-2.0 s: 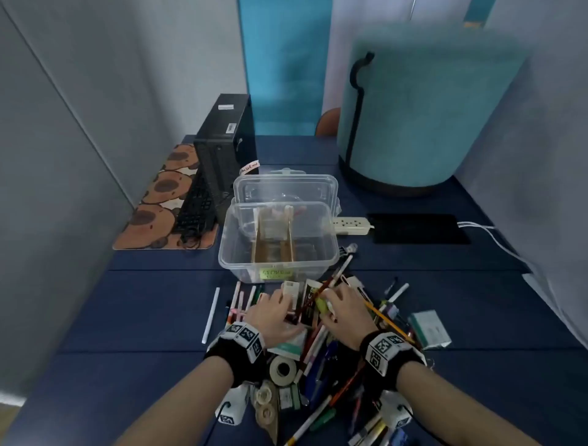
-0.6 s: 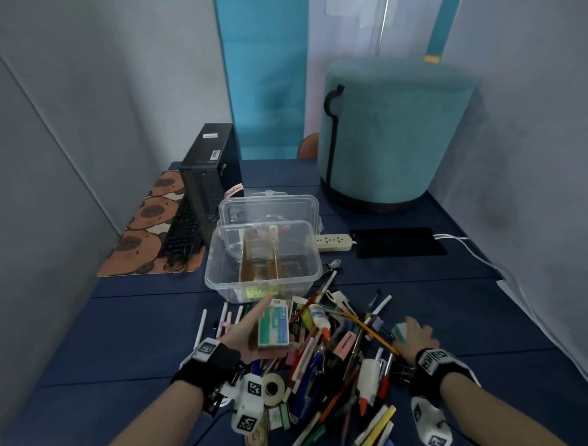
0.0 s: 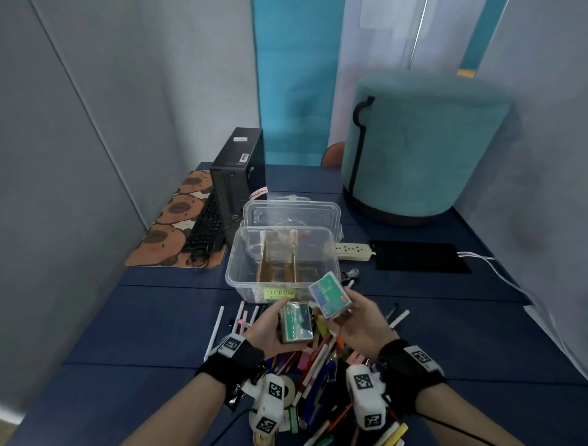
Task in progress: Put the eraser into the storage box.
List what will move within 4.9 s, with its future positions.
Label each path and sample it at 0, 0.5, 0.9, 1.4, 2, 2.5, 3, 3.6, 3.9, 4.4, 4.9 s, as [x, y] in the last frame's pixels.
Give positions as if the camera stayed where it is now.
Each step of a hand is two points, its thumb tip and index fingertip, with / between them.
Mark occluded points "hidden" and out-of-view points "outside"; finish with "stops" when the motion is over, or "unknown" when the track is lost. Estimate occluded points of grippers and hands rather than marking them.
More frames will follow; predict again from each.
green and white small box: [296, 322] [289, 322] [285, 320] [280, 321] [292, 254] [284, 264] hidden hidden hidden hidden hidden
green and white small box: [330, 294] [311, 306] [309, 301] [283, 308] [284, 237] [280, 247] [285, 271] [285, 276] [283, 284] [276, 281] [276, 281]
left hand: [290, 297]/[304, 309] [289, 293]/[296, 304] [278, 289]/[296, 304] [289, 287]/[298, 300] [274, 234]/[265, 236] [276, 273]/[279, 246] [267, 278]/[281, 260] [272, 274]/[273, 272] [266, 283]/[276, 280] [284, 274]/[281, 271] [308, 276]/[304, 282]
right hand: [343, 289]/[325, 292] [316, 289]/[304, 299] [312, 301]/[313, 284] [282, 303]/[278, 284] [282, 247]/[286, 240] [270, 252]/[276, 254] [319, 257]/[320, 262] [318, 257]/[318, 262] [318, 254]/[319, 261] [318, 255]/[318, 262] [333, 282]/[331, 282]

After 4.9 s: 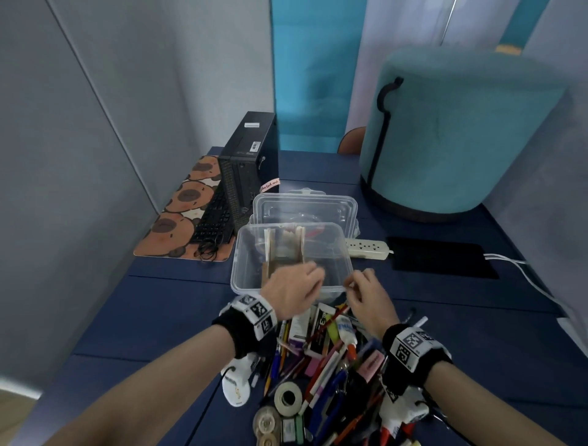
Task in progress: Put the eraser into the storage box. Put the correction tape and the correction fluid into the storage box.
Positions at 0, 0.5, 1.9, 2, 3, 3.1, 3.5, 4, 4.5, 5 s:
black No. 35 staple box: [320, 329] [320, 329] [320, 329] [320, 329] [312, 336] [319, 336] [319, 326] [328, 309] [302, 237] [290, 258]
white and purple small box: [299, 328] [299, 328] [299, 328] [299, 328] [299, 328] [299, 328] [286, 333] [285, 332] [256, 265] [260, 244]
left hand: [320, 282]/[315, 287] [299, 343]/[302, 323] [311, 333]/[302, 324] [320, 333]/[307, 317] [295, 330]/[298, 334] [275, 312]/[275, 324] [287, 349]/[272, 319] [290, 334]/[277, 321] [261, 262]/[259, 256] [264, 236]/[255, 235]
right hand: [347, 287]/[344, 287] [363, 344]/[347, 331] [369, 331]/[364, 323] [368, 333]/[364, 326] [319, 308]/[313, 319] [329, 308]/[325, 319] [334, 300]/[328, 313] [345, 290]/[335, 304] [309, 232]/[311, 223] [290, 254]/[281, 241]

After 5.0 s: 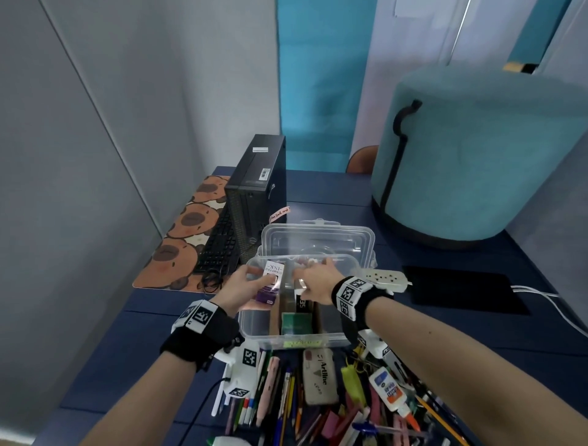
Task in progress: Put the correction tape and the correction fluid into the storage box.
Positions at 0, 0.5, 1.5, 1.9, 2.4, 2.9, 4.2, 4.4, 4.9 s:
white and purple small box: [270, 282] [269, 283] [290, 288] [297, 290] [295, 301] [294, 303] hidden hidden [290, 312]
white Artline stamp pad: [320, 376] [320, 376] [320, 376] [320, 376] [320, 376] [320, 376] [320, 376] [320, 376] [325, 387]
left hand: [275, 277]/[265, 273] [272, 278]/[263, 273] [301, 271]/[300, 268] [309, 301]/[299, 290] [292, 313]/[293, 288] [288, 312]/[295, 300] [296, 307]/[302, 282] [308, 311]/[311, 301] [317, 419]/[325, 370]
right hand: [303, 292]/[292, 277] [306, 307]/[295, 292] [308, 306]/[306, 289] [308, 301]/[310, 287] [312, 304]/[310, 298] [309, 307]/[305, 302] [302, 303]/[297, 280] [320, 304]/[310, 287] [354, 409]/[339, 386]

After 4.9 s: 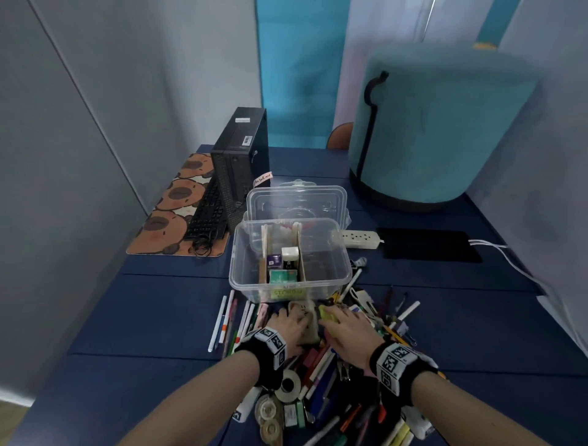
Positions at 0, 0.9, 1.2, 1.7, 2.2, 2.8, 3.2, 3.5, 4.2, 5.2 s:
white Artline stamp pad: [306, 322] [301, 312] [304, 316] [309, 227] hidden hidden hidden hidden hidden [283, 248]
left hand: [300, 348]/[307, 311] [297, 346]/[317, 322] [286, 325]/[311, 307] [274, 251]/[276, 250] [290, 273]/[279, 263] [287, 292]/[278, 256] [287, 292]/[278, 256] [287, 293]/[278, 256] [286, 300]/[280, 258] [225, 397]/[243, 351]
right hand: [330, 334]/[318, 319] [332, 328]/[320, 318] [328, 325]/[320, 310] [316, 225]/[319, 216] [282, 242]/[284, 241] [282, 247]/[281, 247] [273, 240]/[277, 243] [270, 232]/[279, 240] [279, 236]/[280, 231] [298, 368]/[293, 360]

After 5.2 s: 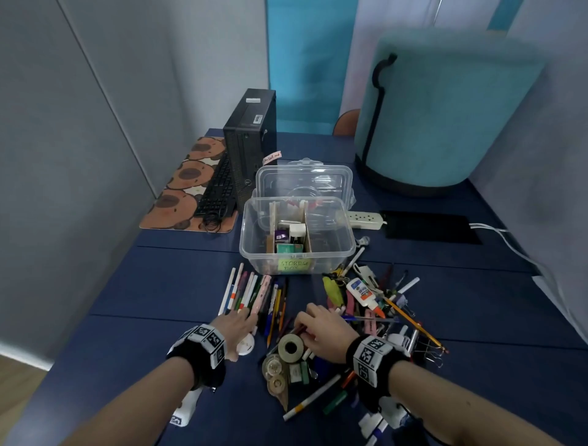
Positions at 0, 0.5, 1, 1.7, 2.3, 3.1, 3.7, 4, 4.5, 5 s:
glue bottle with blue label and orange cap: [363, 294] [362, 293] [383, 292] [399, 277] [396, 269] [325, 190] [291, 205] hidden hidden hidden
white bottle with red cap: [389, 355] [389, 355] [389, 355] [392, 325] [395, 297] [287, 208] [287, 217] hidden hidden hidden
white oval correction tape: [244, 344] [280, 313] [299, 305] stops
left hand: [235, 355]/[251, 316] [280, 322]/[281, 297] [303, 314]/[296, 291] [406, 363]/[391, 339] [390, 310]/[381, 299] [280, 198]/[279, 196] [281, 208]/[282, 202] [282, 212]/[275, 211] [281, 215]/[276, 215] [292, 214]/[287, 213]
right hand: [303, 329]/[299, 323] [365, 305]/[371, 289] [398, 290]/[393, 292] [417, 278]/[409, 279] [414, 268]/[408, 275] [344, 192]/[339, 192] [292, 202]/[289, 207] [286, 201]/[287, 207] [287, 207]/[288, 213] [297, 203]/[298, 206]

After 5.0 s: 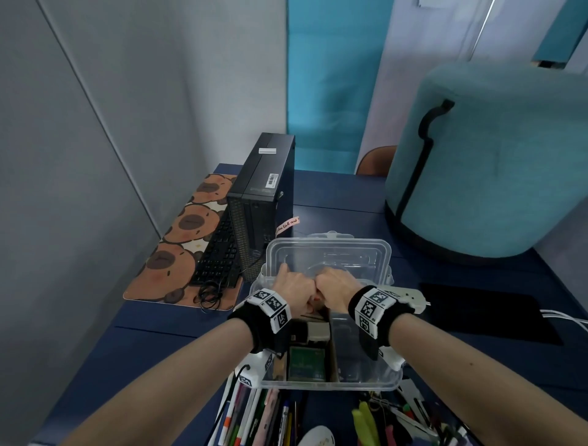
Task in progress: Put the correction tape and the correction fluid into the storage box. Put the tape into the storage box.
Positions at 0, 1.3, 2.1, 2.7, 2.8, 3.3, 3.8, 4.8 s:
white oval correction tape: [317, 437] [317, 437] [269, 432] [230, 428] [243, 438] hidden hidden hidden
bunch of white and red pens: outside outside outside outside outside outside outside [307, 441]
left hand: [311, 302]/[305, 298] [287, 307]/[302, 292] outside/[333, 430] outside/[233, 430] outside/[251, 442] outside outside outside
right hand: [319, 290]/[320, 292] [336, 304]/[319, 290] outside outside outside outside outside outside

